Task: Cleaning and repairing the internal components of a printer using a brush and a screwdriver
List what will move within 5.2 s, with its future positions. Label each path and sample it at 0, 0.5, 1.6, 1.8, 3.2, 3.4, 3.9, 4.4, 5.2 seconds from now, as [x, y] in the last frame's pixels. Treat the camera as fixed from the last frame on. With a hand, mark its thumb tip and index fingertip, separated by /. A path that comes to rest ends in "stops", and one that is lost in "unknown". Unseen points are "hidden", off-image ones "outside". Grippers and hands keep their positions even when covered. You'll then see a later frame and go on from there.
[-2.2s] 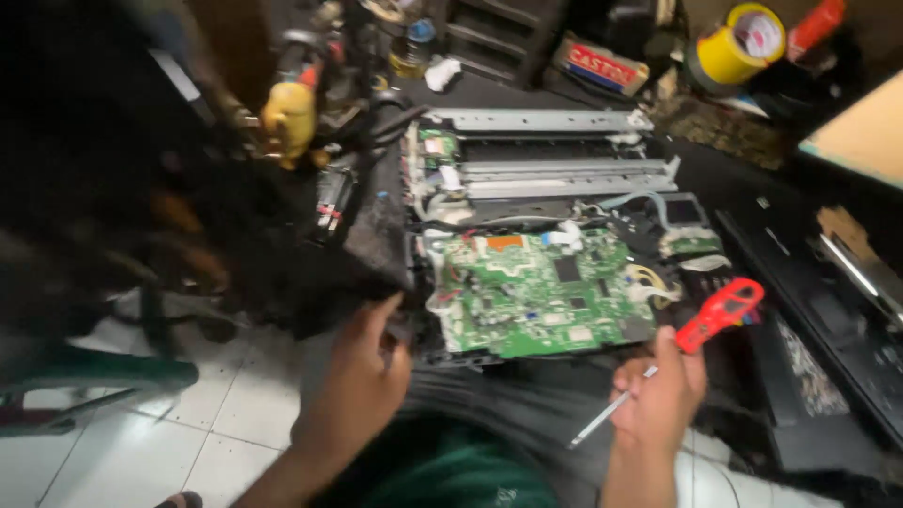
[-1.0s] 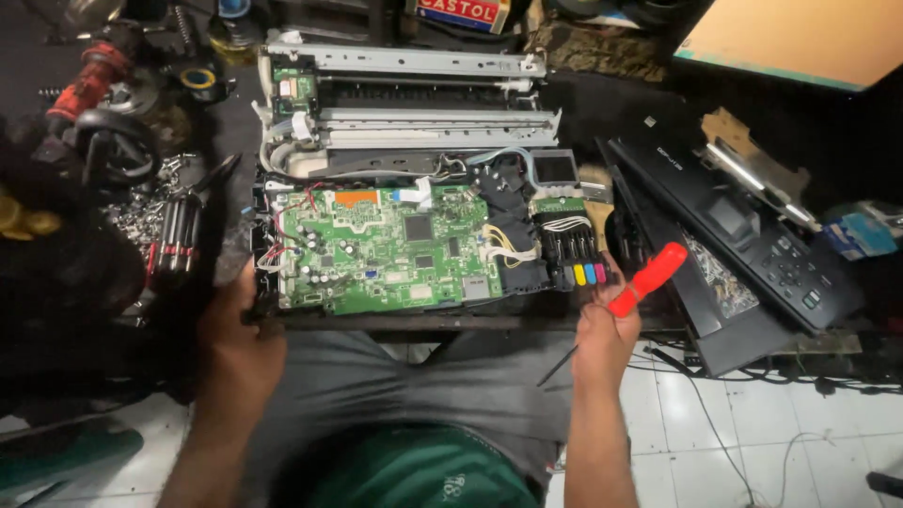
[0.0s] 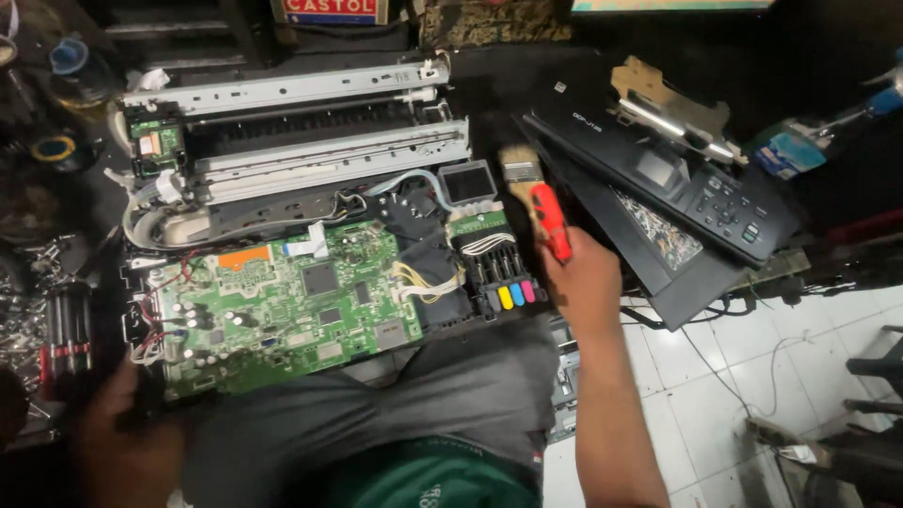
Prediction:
red-handled screwdriver: [560, 246] [536, 215] [513, 201] stops
open printer chassis with green circuit board: [319, 229] [324, 223] [339, 222] [323, 227] [317, 233] [327, 226] [323, 231] [312, 225] [325, 229]
left hand: [186, 402]/[160, 336] [163, 410]/[148, 341] [165, 392]/[132, 331] [167, 401]/[134, 331] [123, 413]/[96, 315] [154, 402]/[106, 320] [130, 396]/[108, 300] [161, 386]/[100, 307] [175, 391]/[121, 304]
right hand: [544, 248]/[556, 258] [531, 223]/[544, 226] [594, 261]/[557, 216] [550, 307]/[517, 239] [544, 340]/[532, 261] [554, 346]/[546, 265] [541, 279]/[553, 240] [521, 259]/[516, 228] [677, 221]/[746, 151]

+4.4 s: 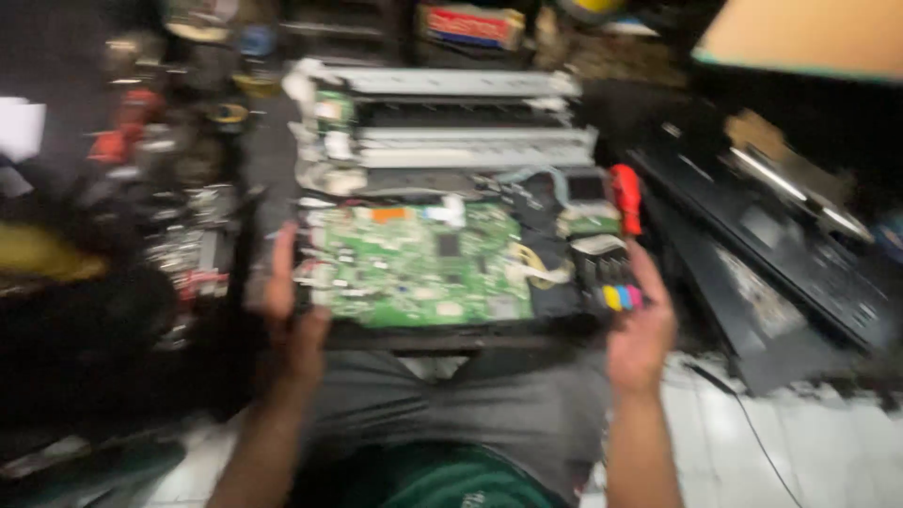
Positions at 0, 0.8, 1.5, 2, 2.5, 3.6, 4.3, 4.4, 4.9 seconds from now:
metal shield plate: [787, 167] [787, 167] [811, 138] [771, 126] [772, 134] stops
right hand: [636, 271]/[633, 243] [815, 260]/outside [784, 175]/[817, 105] [748, 166]/[775, 101] [748, 244]/[783, 187] [640, 339]/[707, 279] [544, 262]/[537, 239] [540, 263]/[537, 248] [561, 156]/[555, 156]

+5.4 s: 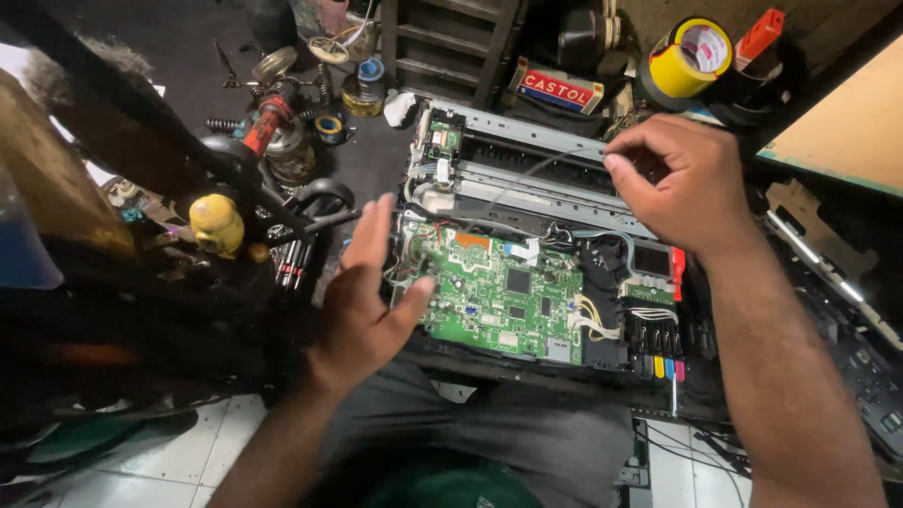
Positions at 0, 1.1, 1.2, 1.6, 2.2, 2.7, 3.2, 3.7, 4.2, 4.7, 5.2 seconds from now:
thin translucent encoder strip: [519, 178] [600, 171] [599, 176] [573, 180] [531, 201] [517, 220] [529, 194] [524, 201] [525, 198] [549, 194] [549, 194]
left hand: [429, 283]/[383, 205] [562, 193]/[574, 206] [555, 217]/[561, 234] [523, 232]/[521, 248] [436, 193]/[441, 203] [468, 204]/[471, 203] [443, 186]/[440, 186] [414, 184]/[413, 192] [407, 186]/[407, 195] [401, 174]/[395, 158] [381, 251]/[371, 199]
right hand: [610, 155]/[611, 157] [682, 158]/[682, 159] [682, 160]/[682, 161] [667, 167]/[668, 165] [624, 213]/[610, 213] [557, 226]/[569, 144] [623, 207]/[613, 203] [634, 222]/[628, 219] [635, 229]/[627, 225] [686, 234]/[681, 216] [840, 282]/outside

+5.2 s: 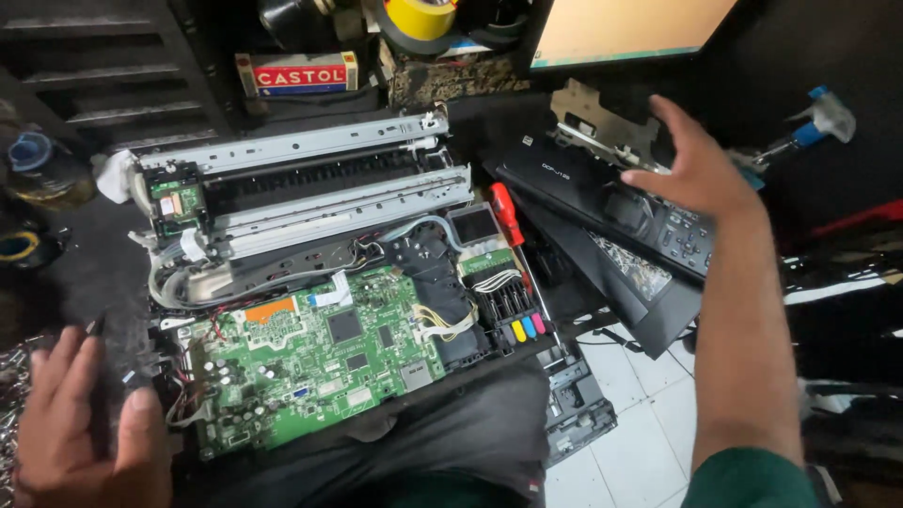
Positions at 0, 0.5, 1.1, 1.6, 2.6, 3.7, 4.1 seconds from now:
metal shield plate: [610, 127] [598, 121] [627, 115] [392, 359] [304, 364] [304, 360] [311, 358]
left hand: [142, 393]/[88, 343] [146, 477]/[106, 432] [171, 470]/[106, 419] [130, 501]/[96, 410] [137, 494]/[114, 408] [140, 489]/[111, 412] [146, 484]/[122, 403]
right hand: [624, 179]/[656, 95] [599, 165]/[602, 97] [655, 206]/[652, 115] [449, 428]/[416, 333] [369, 421]/[308, 353] [374, 415]/[313, 354] [373, 419]/[305, 358]

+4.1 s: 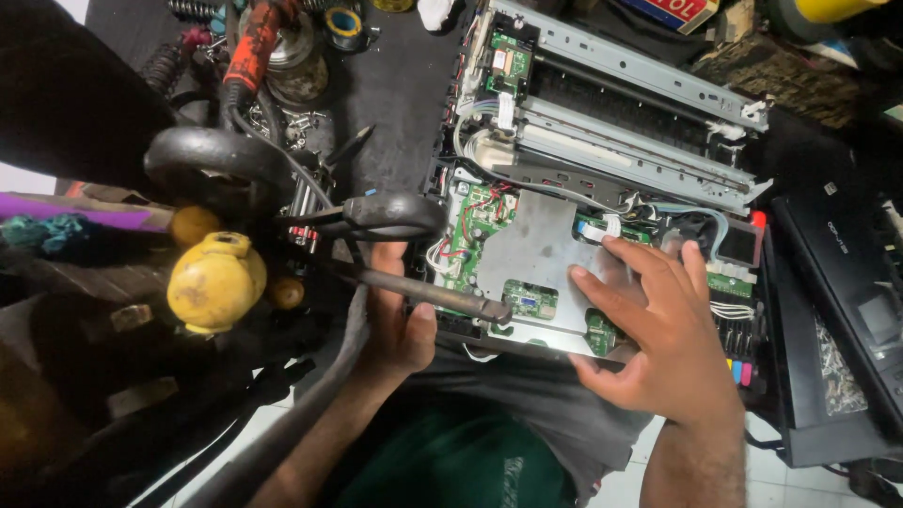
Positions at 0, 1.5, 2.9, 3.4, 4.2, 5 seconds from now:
metal shield plate: [562, 277] [586, 274] [585, 277] [606, 280] [639, 283] [617, 284]
left hand: [427, 305]/[410, 219] [529, 316]/[517, 240] [546, 321]/[548, 224] [587, 387]/[640, 265] [641, 378]/[703, 250] [610, 374]/[695, 250]
right hand: [572, 360]/[574, 277] [610, 386]/[658, 284] [606, 367]/[645, 292] [641, 395]/[726, 275] [620, 394]/[729, 255] [785, 435]/[782, 318]

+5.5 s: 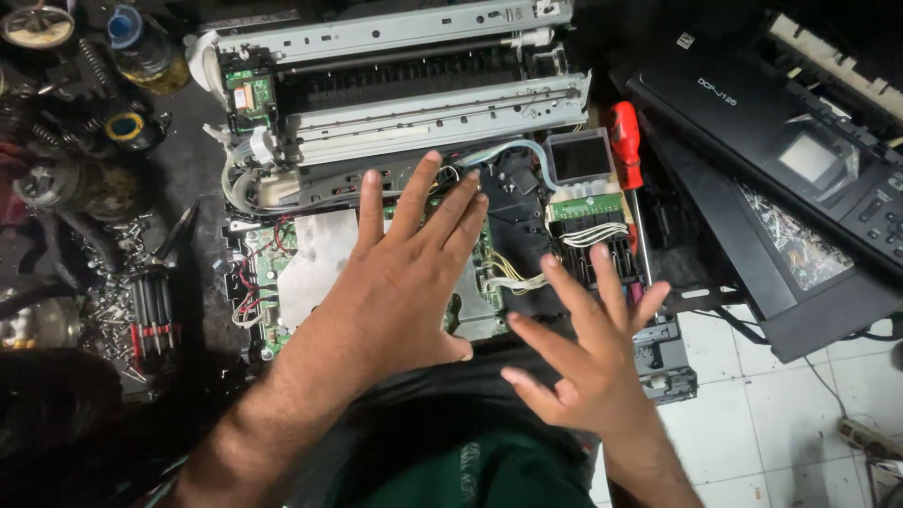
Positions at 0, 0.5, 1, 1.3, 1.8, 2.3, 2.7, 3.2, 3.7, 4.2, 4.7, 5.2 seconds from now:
red-handled screwdriver: [634, 181] [634, 181] [634, 181] [634, 181] [634, 181] [634, 181] [633, 185] outside [655, 143] [621, 140] [833, 237] outside
left hand: [469, 350]/[483, 200] [480, 357]/[483, 194] [473, 353]/[488, 198] [468, 359]/[486, 202] [481, 346]/[483, 190] [474, 184]/[477, 158] [400, 343]/[405, 298] [278, 473]/[291, 456] [281, 496]/[296, 473] [278, 504]/[299, 480] [411, 337]/[409, 320] [478, 155]/[483, 163]
right hand: [500, 363]/[509, 323] [498, 359]/[508, 332] [546, 356]/[558, 313] [547, 361]/[557, 315] [700, 306]/[715, 278] [663, 244]/[660, 210] [643, 241]/[648, 196] outside [571, 154]/[576, 151] [550, 150]/[551, 147] [714, 189]/[736, 192] [880, 328]/outside

